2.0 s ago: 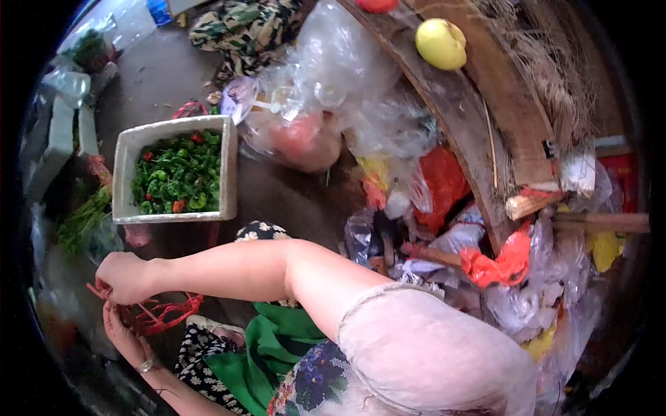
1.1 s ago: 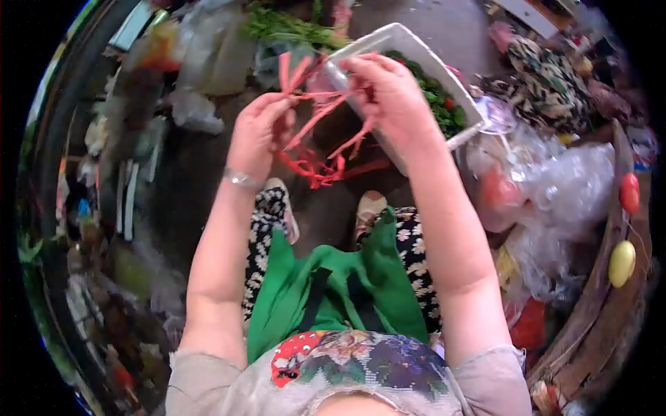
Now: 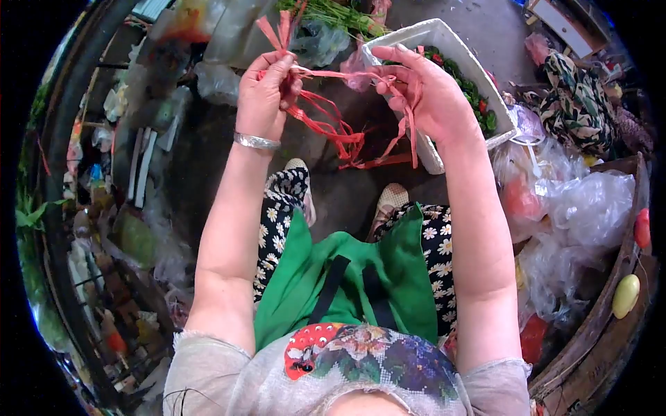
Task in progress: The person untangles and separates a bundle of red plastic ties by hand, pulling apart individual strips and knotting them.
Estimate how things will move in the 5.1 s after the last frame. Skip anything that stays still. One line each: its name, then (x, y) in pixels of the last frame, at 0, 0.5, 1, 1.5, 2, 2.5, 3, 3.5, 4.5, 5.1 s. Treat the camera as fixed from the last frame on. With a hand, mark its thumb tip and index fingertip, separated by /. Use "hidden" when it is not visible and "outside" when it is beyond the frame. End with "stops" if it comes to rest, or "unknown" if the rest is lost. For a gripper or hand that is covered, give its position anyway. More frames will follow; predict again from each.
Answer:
bundle of red plastic ties: (325, 116) (313, 116) (303, 124) (296, 120) (303, 121) (323, 113) (304, 124) (348, 149) (310, 139) (313, 139)
left hand: (288, 56)/(291, 57) (246, 57)/(249, 57) (240, 59)/(243, 57) (225, 56)/(228, 55) (255, 54)/(262, 52) (315, 61)/(321, 64) (185, 67)/(187, 68) (328, 74)/(335, 76) (212, 66)/(222, 65) (254, 54)/(267, 54)
right hand: (401, 49)/(379, 54) (403, 59)/(387, 53) (423, 54)/(408, 49) (385, 110)/(382, 111) (374, 160)/(376, 148) (342, 133)/(337, 96) (371, 121)/(377, 120) (361, 98)/(364, 110) (454, 60)/(443, 35) (401, 91)/(401, 75)

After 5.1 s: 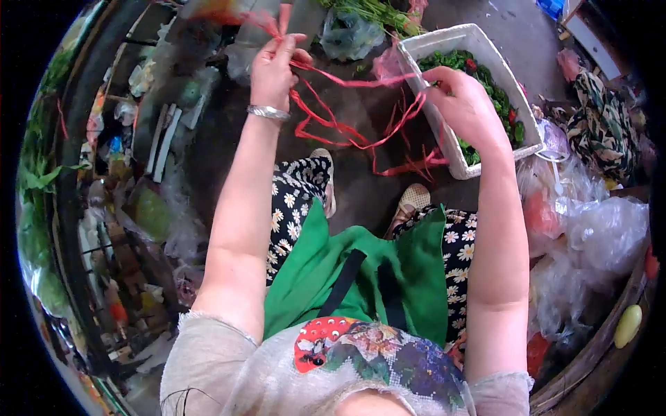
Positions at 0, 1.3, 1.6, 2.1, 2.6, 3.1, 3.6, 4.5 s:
bundle of red plastic ties: (343, 127) (383, 131) (386, 133) (379, 133) (384, 131) (383, 126) (386, 126) (390, 134)
left hand: (290, 36)/(304, 38) (381, 73)/(388, 83) (389, 83)/(390, 87) (375, 71)/(380, 79) (381, 79)/(384, 84) (376, 85)/(380, 86) (373, 81)/(373, 80) (379, 77)/(378, 74)
right hand: (436, 89)/(437, 73) (402, 71)/(395, 76) (406, 74)/(402, 82) (412, 65)/(413, 57) (401, 74)/(397, 70) (394, 79)/(387, 79) (393, 75)/(392, 76) (399, 76)/(397, 77)

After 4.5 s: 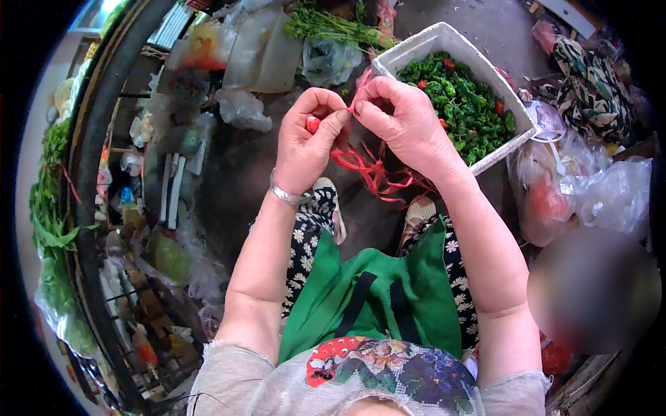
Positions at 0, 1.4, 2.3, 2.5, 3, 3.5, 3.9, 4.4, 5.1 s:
bundle of red plastic ties: (366, 164) (356, 177) (362, 167) (365, 167) (367, 156) (366, 164) stops
left hand: (345, 112)/(344, 110) (338, 126)/(343, 125) (345, 120)/(351, 122) (349, 121)/(352, 122) (340, 107)/(349, 114) (349, 109)/(347, 107) (346, 114)/(347, 108) (347, 113)/(349, 113) (344, 117)/(348, 120)
right hand: (362, 107)/(363, 107) (351, 118)/(355, 111) (360, 116)/(361, 111) (359, 115)/(363, 110) (377, 94)/(366, 78) (361, 110)/(358, 102) (363, 109)/(361, 105) (360, 112)/(360, 105) (368, 116)/(365, 116)

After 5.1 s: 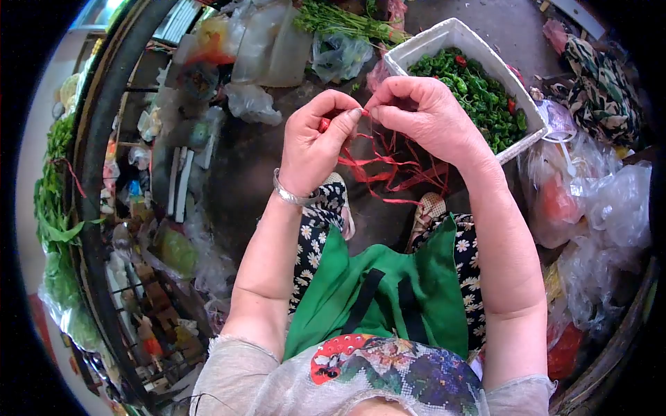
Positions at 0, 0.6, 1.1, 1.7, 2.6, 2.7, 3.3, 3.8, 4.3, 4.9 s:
bundle of red plastic ties: (381, 161) (379, 160) (380, 156) (376, 160) (374, 157) (375, 158) (372, 160) (370, 160) (377, 159) (367, 170)
left hand: (355, 111)/(359, 114) (350, 103)/(353, 100) (358, 107)/(359, 104) (353, 103)/(356, 102) (357, 113)/(358, 112) (358, 115)/(357, 113) (353, 105)/(355, 107) (353, 102)/(361, 95) (353, 121)/(358, 115) (345, 120)/(348, 117)
right hand: (380, 110)/(376, 111) (372, 101)/(369, 110) (371, 107)/(374, 107) (371, 107)/(372, 107) (375, 111)/(375, 110) (374, 115)/(374, 111) (372, 115)/(377, 107) (369, 112)/(371, 105) (374, 118)/(375, 115) (367, 134)/(371, 120)

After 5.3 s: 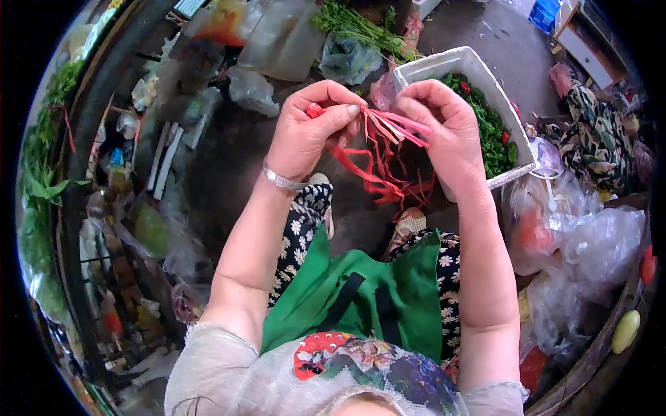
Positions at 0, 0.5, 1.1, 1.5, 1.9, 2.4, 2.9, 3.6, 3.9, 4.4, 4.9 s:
bundle of red plastic ties: (379, 156) (380, 158) (381, 160) (389, 161) (385, 160) (392, 169) (394, 160) (381, 149) (384, 159) (385, 167) (384, 166)
left hand: (353, 104)/(360, 106) (363, 116)/(367, 109) (361, 113)/(360, 120) (370, 120)/(367, 122) (372, 126)/(370, 120) (378, 129)/(380, 123) (376, 128)/(375, 124) (358, 109)/(357, 117) (367, 112)/(364, 120) (372, 114)/(369, 125) (376, 122)/(374, 119)
right hand: (404, 101)/(400, 101) (384, 125)/(382, 115) (391, 115)/(400, 107) (392, 117)/(397, 114) (394, 114)/(400, 115) (398, 115)/(396, 112) (395, 114)/(388, 116) (432, 100)/(434, 73) (393, 119)/(389, 110) (392, 131)/(386, 125) (397, 124)/(397, 119)

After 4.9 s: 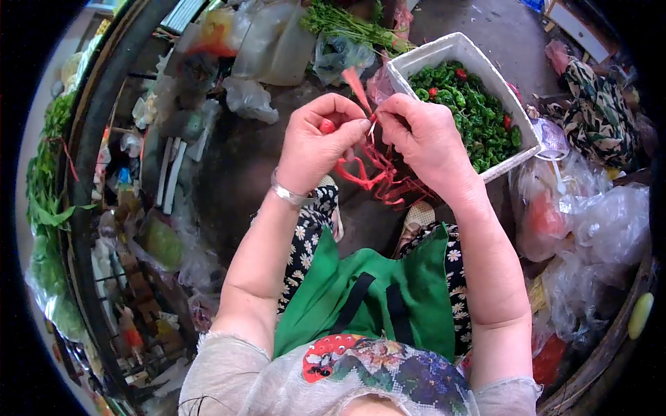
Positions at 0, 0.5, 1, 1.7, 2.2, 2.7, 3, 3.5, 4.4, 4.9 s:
left hand: (364, 120)/(362, 117) (366, 123)/(368, 115) (361, 126)/(362, 117) (359, 133)/(363, 130) (362, 134)/(364, 126) (364, 122)/(362, 109) (360, 118)/(358, 105) (363, 123)/(364, 121) (363, 117)/(365, 111) (365, 116)/(368, 113)
right hand: (386, 120)/(386, 115) (386, 120)/(386, 120) (377, 119)/(374, 127) (379, 140)/(383, 139) (399, 115)/(400, 119) (379, 123)/(376, 115) (382, 119)/(382, 119) (382, 123)/(385, 123) (387, 115)/(387, 119) (379, 120)/(384, 124)

